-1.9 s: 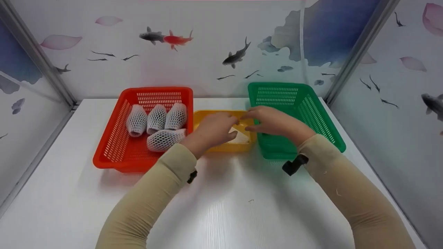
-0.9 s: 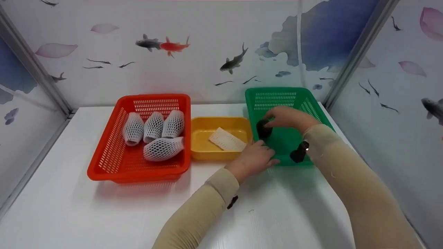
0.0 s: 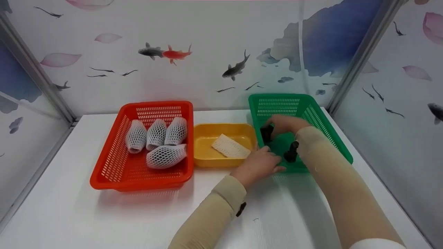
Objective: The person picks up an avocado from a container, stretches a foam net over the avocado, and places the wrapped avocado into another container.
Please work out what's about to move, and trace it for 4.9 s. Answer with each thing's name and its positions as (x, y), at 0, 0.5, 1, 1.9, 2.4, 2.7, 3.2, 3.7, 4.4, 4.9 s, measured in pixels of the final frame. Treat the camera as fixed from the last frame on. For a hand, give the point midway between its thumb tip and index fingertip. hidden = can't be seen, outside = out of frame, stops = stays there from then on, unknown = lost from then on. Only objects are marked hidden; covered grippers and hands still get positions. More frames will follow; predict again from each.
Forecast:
dark avocado: (267, 133) (268, 133) (269, 134) (270, 134) (269, 133) (272, 132) (279, 136) (282, 137) (268, 139) (251, 143)
left hand: (284, 168) (284, 167) (284, 167) (284, 167) (283, 168) (283, 167) (283, 167) (286, 166) (265, 139) (253, 146)
right hand: (270, 135) (268, 134) (267, 137) (270, 139) (270, 140) (272, 136) (275, 134) (276, 131) (264, 134) (253, 137)

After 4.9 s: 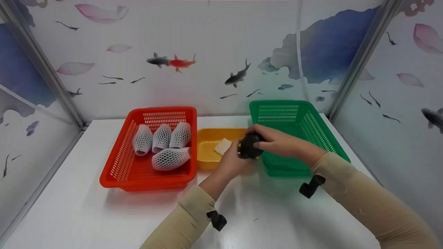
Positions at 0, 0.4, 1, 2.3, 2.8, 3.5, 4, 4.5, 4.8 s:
dark avocado: (251, 145) (243, 153) (238, 170) (236, 179) (235, 181) (234, 186) (234, 191) stops
left hand: (253, 148) (243, 156) (238, 169) (235, 176) (234, 181) (233, 181) (234, 186) (232, 192) (232, 188)
right hand: (253, 140) (247, 152) (243, 171) (240, 180) (239, 179) (236, 179) (237, 183) (239, 190) (236, 182)

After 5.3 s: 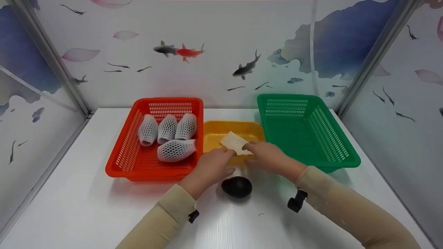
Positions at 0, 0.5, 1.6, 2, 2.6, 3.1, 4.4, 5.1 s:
white foam net sleeve: (236, 143) (236, 143) (235, 140) (234, 139) (238, 141) (239, 145) (236, 164) (237, 164)
left hand: (239, 165) (237, 158) (237, 156) (236, 155) (231, 154) (228, 147) (227, 163) (228, 166)
right hand: (247, 157) (242, 150) (245, 154) (245, 153) (247, 140) (246, 141) (256, 156) (249, 163)

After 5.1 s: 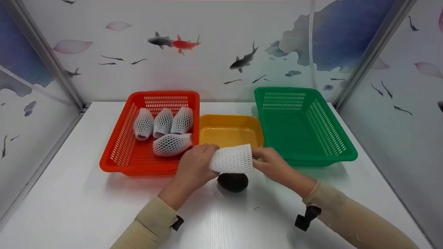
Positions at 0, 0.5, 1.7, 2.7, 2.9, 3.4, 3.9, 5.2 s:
dark avocado: (233, 181) (233, 181) (236, 181) (257, 161) (255, 162) (248, 161) (243, 162) (235, 166)
white foam net sleeve: (231, 159) (232, 163) (213, 150) (216, 160) (218, 163) (225, 162) (229, 164) (229, 166)
left hand: (224, 160) (223, 164) (207, 160) (209, 161) (212, 162) (221, 164) (227, 167) (233, 162)
right hand: (245, 157) (245, 160) (239, 182) (263, 163) (261, 163) (254, 162) (251, 163) (247, 168)

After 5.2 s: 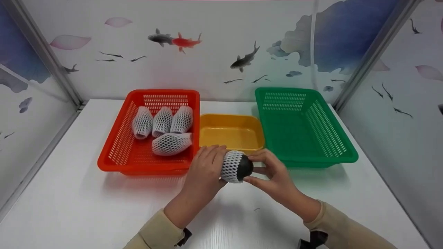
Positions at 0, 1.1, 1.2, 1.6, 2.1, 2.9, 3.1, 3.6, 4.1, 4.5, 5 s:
dark avocado: (237, 167) (239, 149) (241, 148) (244, 148) (238, 149) (232, 143) (234, 143) (234, 142) (227, 139) (228, 139) (243, 136)
white foam net sleeve: (230, 167) (228, 138) (231, 136) (239, 135) (234, 137) (231, 134) (232, 134) (233, 134) (226, 132) (228, 132) (244, 130)
left hand: (234, 163) (221, 136) (218, 134) (231, 140) (237, 141) (237, 139) (238, 140) (238, 142) (232, 140) (232, 139) (233, 136)
right hand: (249, 169) (251, 157) (254, 156) (255, 157) (248, 160) (246, 158) (247, 157) (249, 156) (253, 150) (253, 148) (262, 140)

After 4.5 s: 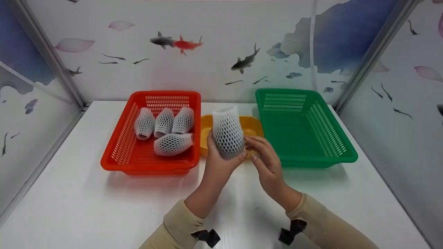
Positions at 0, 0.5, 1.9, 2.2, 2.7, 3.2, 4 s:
dark avocado: (228, 139) (242, 136) (230, 144) (215, 141) (181, 135) (156, 138) (148, 154)
white foam net sleeve: (228, 132) (244, 130) (234, 138) (221, 136) (189, 131) (163, 136) (153, 153)
left hand: (232, 139) (233, 136) (233, 144) (220, 142) (189, 136) (161, 142) (151, 157)
right hand: (253, 147) (262, 140) (246, 142) (232, 139) (197, 146) (195, 170) (193, 170)

